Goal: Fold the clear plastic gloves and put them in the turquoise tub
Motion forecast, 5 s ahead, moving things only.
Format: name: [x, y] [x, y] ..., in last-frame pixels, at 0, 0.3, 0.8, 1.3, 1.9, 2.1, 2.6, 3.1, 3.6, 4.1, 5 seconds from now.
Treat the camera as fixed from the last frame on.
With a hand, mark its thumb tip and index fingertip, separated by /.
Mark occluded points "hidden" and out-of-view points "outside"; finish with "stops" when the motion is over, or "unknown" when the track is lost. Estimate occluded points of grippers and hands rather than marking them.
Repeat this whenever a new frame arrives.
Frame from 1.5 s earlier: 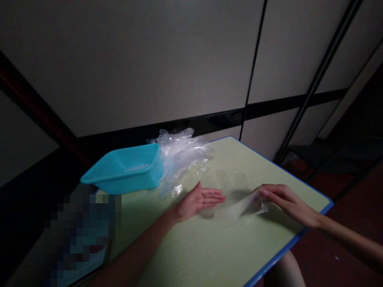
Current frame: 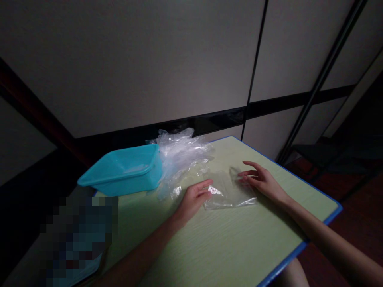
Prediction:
left hand: [214, 194]/[214, 182] [215, 199]/[215, 182] [215, 199]/[215, 184] [215, 198]/[216, 184] [213, 199]/[216, 184] [212, 199]/[215, 184] [212, 199]/[217, 185] [208, 198]/[211, 185] [205, 200]/[201, 178] [216, 209]/[207, 176] [206, 202]/[209, 178]
right hand: [243, 176]/[242, 164] [252, 187]/[251, 170] [250, 188]/[246, 165] [247, 190]/[239, 168] [254, 192]/[247, 167] [255, 197]/[250, 170] [256, 197]/[249, 175] [256, 199]/[245, 182] [257, 192]/[251, 180] stops

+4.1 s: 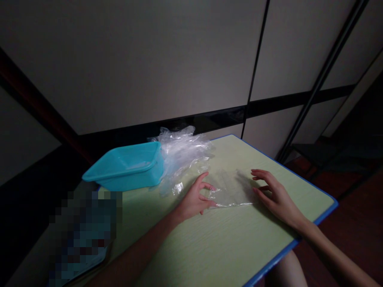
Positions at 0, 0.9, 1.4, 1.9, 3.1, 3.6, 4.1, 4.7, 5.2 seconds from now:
left hand: [217, 204]/[208, 173] [206, 198]/[210, 174] [206, 194]/[209, 180] [207, 197]/[210, 178] [211, 174]/[216, 163] [226, 187]/[222, 172] [228, 191]/[219, 172] [228, 190]/[219, 172] [234, 191]/[230, 173]
right hand: [256, 187]/[251, 176] [256, 188]/[249, 177] [250, 171]/[248, 171] [239, 169]/[242, 171] [246, 170]/[239, 164] [230, 184]/[227, 170] [232, 184]/[231, 169] [240, 182]/[243, 168] [236, 186]/[232, 169]

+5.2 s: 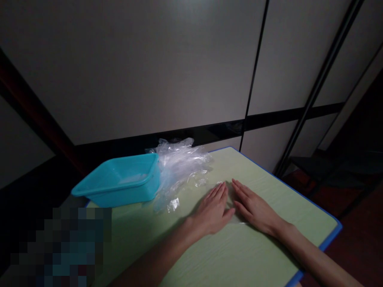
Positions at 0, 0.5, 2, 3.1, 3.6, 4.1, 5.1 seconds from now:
left hand: [234, 210]/[229, 188] [235, 214]/[228, 191] [210, 202]/[213, 188] [219, 213]/[219, 193] [219, 212]/[219, 193] [209, 218]/[217, 216] [207, 227]/[214, 223]
right hand: [235, 203]/[231, 184] [231, 210]/[231, 188] [238, 182]/[240, 172] [241, 194]/[238, 174] [239, 180]/[241, 171] [254, 214]/[255, 219] [257, 219]/[247, 215]

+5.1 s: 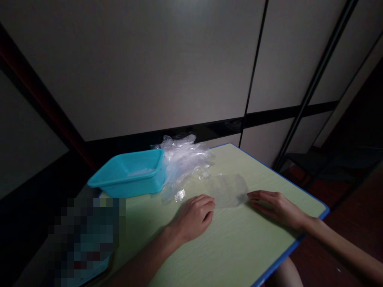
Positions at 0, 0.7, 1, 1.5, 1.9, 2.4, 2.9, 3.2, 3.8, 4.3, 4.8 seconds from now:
clear plastic glove: [228, 192] [230, 193] [236, 209] [231, 219] [228, 206] [226, 211] [226, 211] [230, 208] [227, 208] stops
left hand: [211, 212]/[218, 209] [210, 201]/[215, 204] [212, 193]/[209, 198] [210, 189]/[209, 194] [228, 171]/[229, 170] [202, 200]/[208, 199] [203, 201]/[209, 197] [241, 212]/[228, 184] [231, 215]/[218, 189] unknown
right hand: [256, 205]/[247, 201] [256, 197]/[254, 201] [257, 189]/[259, 194] [246, 199]/[252, 199] [248, 213]/[255, 208] [225, 189]/[220, 181] [227, 199]/[223, 181] [229, 196]/[222, 182] [229, 196]/[224, 180] [230, 195]/[226, 180] [227, 196]/[226, 180]

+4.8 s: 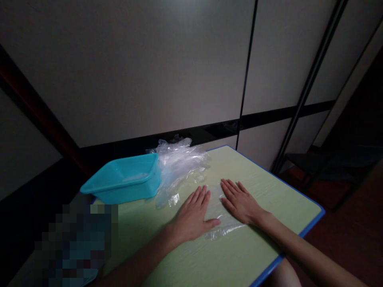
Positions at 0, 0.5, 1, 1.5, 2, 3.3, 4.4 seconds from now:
left hand: [219, 222]/[210, 192] [210, 223]/[201, 190] [199, 201]/[198, 192] [233, 272]/[238, 221] [219, 243]/[227, 221] [200, 204]/[204, 208] [200, 203]/[204, 207]
right hand: [221, 200]/[221, 184] [224, 193]/[222, 178] [254, 221]/[252, 226] [252, 257]/[234, 215] [253, 246]/[236, 211] [254, 225]/[244, 225] [246, 216]/[234, 211]

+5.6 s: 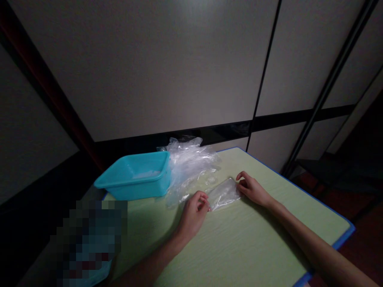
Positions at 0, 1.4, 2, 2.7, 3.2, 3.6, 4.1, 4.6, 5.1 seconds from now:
clear plastic glove: [223, 195] [226, 208] [225, 206] [225, 206] [225, 207] [225, 207] [225, 212] [224, 208] [223, 208]
left hand: [209, 203]/[209, 201] [240, 230]/[239, 200] [256, 244]/[245, 208] [256, 245]/[248, 211] [237, 225]/[232, 200] [234, 225]/[232, 199] [230, 223]/[236, 200] [247, 248]/[248, 214] [253, 255]/[249, 217]
right hand: [237, 185]/[238, 182] [253, 207]/[252, 213] [250, 209]/[248, 212] [249, 209]/[247, 211] [250, 208]/[248, 211] [249, 208]/[244, 208] [254, 212]/[259, 223] [257, 210]/[258, 219] [255, 213]/[256, 221]

